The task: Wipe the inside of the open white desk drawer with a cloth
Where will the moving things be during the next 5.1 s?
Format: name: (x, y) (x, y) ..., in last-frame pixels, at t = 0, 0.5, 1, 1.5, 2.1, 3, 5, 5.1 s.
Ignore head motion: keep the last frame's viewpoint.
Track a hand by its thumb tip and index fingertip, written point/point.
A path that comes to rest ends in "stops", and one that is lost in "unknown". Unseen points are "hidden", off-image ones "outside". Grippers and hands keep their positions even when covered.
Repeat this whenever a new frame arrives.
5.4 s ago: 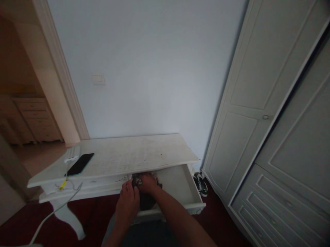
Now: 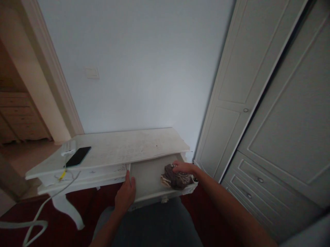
brown patterned cloth: (175, 178) (140, 189) (153, 186) (165, 184) (146, 190) (148, 190) (184, 172) (193, 178)
left hand: (133, 178)/(128, 172) (131, 179)/(127, 173) (132, 179)/(128, 173) (131, 179)/(128, 174) (130, 181)/(131, 181) stops
right hand: (173, 174)/(170, 176) (136, 202)/(135, 189) unknown

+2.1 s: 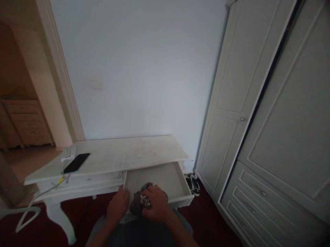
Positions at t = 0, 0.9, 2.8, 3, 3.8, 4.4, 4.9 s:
brown patterned cloth: (141, 200) (143, 200) (182, 182) (191, 189) (140, 203) (161, 196) (164, 197)
right hand: (140, 213)/(141, 197) (143, 211)/(143, 196) (182, 170)/(179, 166) (187, 178)/(186, 180) (135, 215)/(139, 203) (152, 205)/(155, 198) (161, 202)/(162, 196)

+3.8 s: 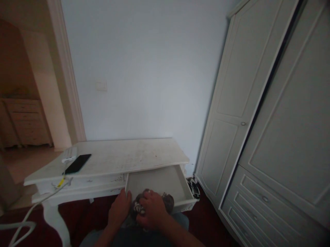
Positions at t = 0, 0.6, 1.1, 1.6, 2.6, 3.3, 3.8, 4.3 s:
brown patterned cloth: (141, 207) (162, 200) (165, 200) (152, 202) (148, 203) (172, 199) (147, 204) (172, 199)
right hand: (136, 219)/(140, 206) (153, 209)/(156, 201) (162, 205)/(163, 199) (140, 216)/(144, 204) (136, 216)/(140, 204) (165, 204)/(166, 198) (140, 217)/(142, 204) (168, 203)/(168, 198)

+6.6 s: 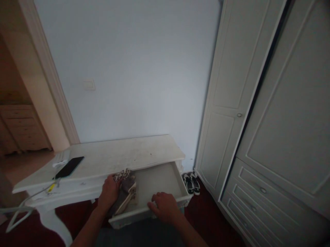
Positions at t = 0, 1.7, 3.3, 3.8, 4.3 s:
brown patterned cloth: (124, 190) (120, 195) stops
left hand: (118, 179)/(115, 177) (122, 190)/(119, 191) (118, 184)/(121, 188) (118, 193)/(118, 194) (119, 191)/(118, 192)

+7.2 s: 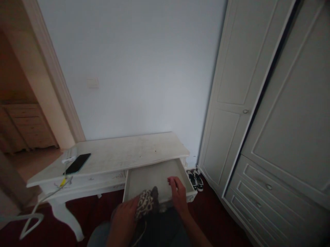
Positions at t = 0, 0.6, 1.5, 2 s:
brown patterned cloth: (146, 204) (167, 200) (166, 208) (158, 206)
left hand: (137, 214)/(145, 199) (164, 215)/(162, 193) (146, 187)/(147, 192) (144, 187)/(146, 192)
right hand: (172, 179)/(167, 182) (162, 209)/(167, 186) (164, 217)/(160, 196) (156, 215)/(153, 199)

